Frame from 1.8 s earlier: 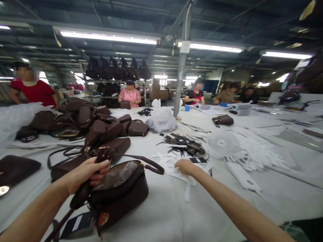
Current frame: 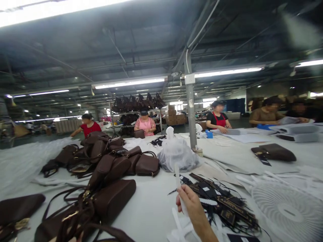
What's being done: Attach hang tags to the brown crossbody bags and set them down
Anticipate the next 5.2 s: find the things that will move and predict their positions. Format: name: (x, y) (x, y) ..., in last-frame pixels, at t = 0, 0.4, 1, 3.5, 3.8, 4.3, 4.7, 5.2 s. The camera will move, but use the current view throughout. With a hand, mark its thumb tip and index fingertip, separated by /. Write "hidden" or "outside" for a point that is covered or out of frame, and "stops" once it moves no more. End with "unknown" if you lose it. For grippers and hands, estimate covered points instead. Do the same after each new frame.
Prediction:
white wrapping strip: (179, 188) (181, 187) outside outside outside outside outside outside
right hand: (176, 188)/(177, 197) (173, 194)/(176, 200) outside outside/(86, 239) outside/(79, 240) outside outside outside

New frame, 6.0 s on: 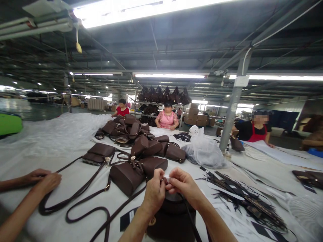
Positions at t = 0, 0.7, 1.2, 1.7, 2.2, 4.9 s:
brown crossbody bag: (172, 216) (173, 212) (174, 215) (175, 216) (175, 214) (182, 215)
white wrapping strip: (167, 179) (167, 180) (172, 171) (171, 168) (172, 171) hidden
left hand: (163, 180)/(165, 176) (165, 179)/(166, 181) (172, 177)/(172, 181) (176, 180)/(170, 189) (173, 179)/(169, 184) (176, 213)/(173, 210)
right hand: (168, 178)/(171, 179) (167, 174)/(167, 177) (172, 159)/(171, 163) (171, 155)/(169, 157) (177, 185)/(176, 184) unknown

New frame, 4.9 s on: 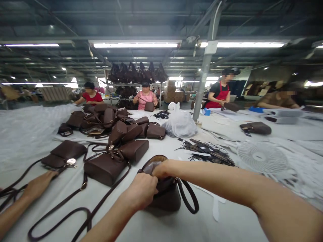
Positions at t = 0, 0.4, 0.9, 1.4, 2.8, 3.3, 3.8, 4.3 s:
brown crossbody bag: (161, 190) (162, 195) (163, 194) (162, 190) (158, 174) (161, 191) (163, 185) (161, 188)
left hand: (155, 190)/(153, 188) (153, 190)/(153, 189) (157, 195)/(157, 186) (155, 187)/(157, 175) (155, 187)/(153, 184) (168, 181)/(171, 173) (168, 175)/(172, 175) (176, 178)/(176, 182)

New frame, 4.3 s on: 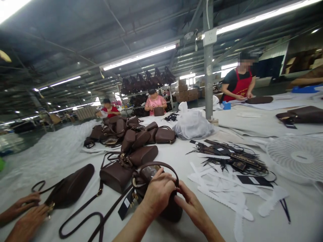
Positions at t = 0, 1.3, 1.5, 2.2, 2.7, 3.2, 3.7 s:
brown crossbody bag: (160, 197) (160, 200) (162, 206) (178, 205) (169, 206) (173, 212) (182, 201)
left hand: (176, 187)/(177, 191) (157, 182)/(160, 185) (155, 180)/(157, 184) (161, 202)/(160, 206) (156, 205)/(161, 191) (166, 211)/(169, 198) (190, 220)/(175, 190)
right hand: (172, 196)/(169, 184) (168, 190)/(165, 186) (170, 188)/(171, 188) (194, 178)/(193, 174) (174, 207)/(169, 194) (175, 193)/(178, 201) (180, 196)/(186, 205)

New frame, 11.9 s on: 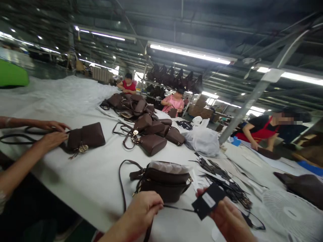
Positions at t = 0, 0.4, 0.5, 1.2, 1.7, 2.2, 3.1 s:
black hang tag: (208, 201) (159, 233) (159, 227) (163, 192) (157, 188) (152, 185) (148, 180)
left hand: (163, 208)/(164, 217) (161, 227)/(162, 222) (156, 218)/(156, 216) (143, 180)/(147, 171) (143, 177)/(147, 167) (140, 172)/(142, 176) (139, 164)/(141, 168)
right hand: (217, 201)/(206, 194) (158, 232)/(155, 195) (153, 226)/(148, 201) (147, 165)/(152, 170) (149, 162)/(152, 167) (146, 167)/(146, 168) (146, 163)/(144, 168)

